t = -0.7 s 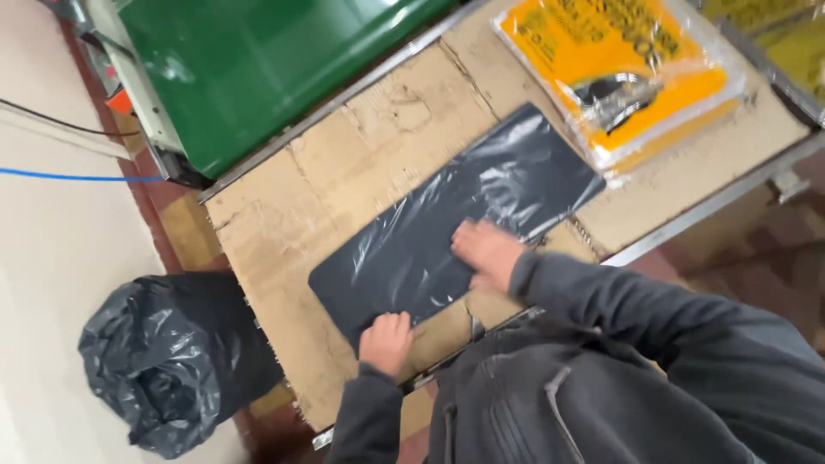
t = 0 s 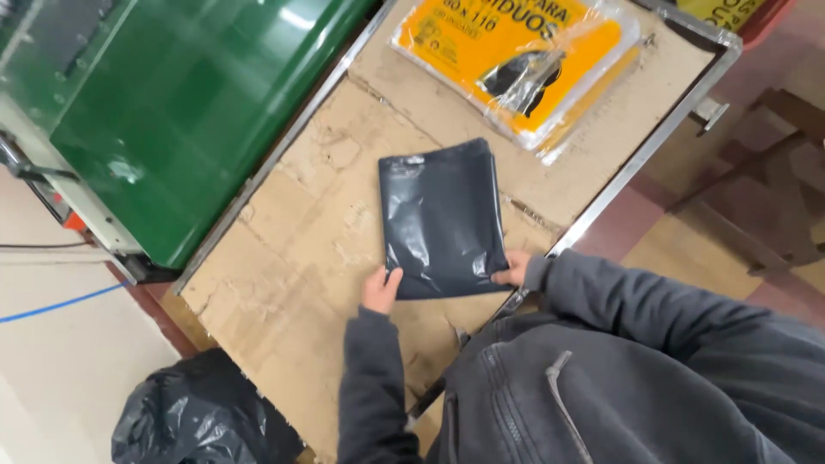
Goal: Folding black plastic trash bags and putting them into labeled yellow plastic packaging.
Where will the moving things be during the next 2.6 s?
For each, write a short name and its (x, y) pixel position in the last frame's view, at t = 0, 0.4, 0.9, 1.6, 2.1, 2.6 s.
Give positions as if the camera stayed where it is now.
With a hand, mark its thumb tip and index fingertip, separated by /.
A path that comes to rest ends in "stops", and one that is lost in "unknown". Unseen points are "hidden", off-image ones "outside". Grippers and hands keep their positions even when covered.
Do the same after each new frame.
folded black trash bag: (442, 222) (439, 222) (517, 184) (545, 207) (516, 192) (442, 70)
yellow printed packaging sleeve: (509, 58) (509, 58) (509, 58) (499, 32) (495, 62) (379, 188)
left hand: (396, 267)/(398, 273) (390, 240)/(376, 250) (495, 139)/(489, 133) (539, 73)/(535, 71) (418, 159)/(416, 151) (409, 279)/(408, 271)
right hand: (489, 277)/(482, 272) (524, 237)/(537, 239) (534, 158)/(516, 116) (581, 207)/(568, 195) (568, 174)/(554, 167) (482, 87)/(496, 74)

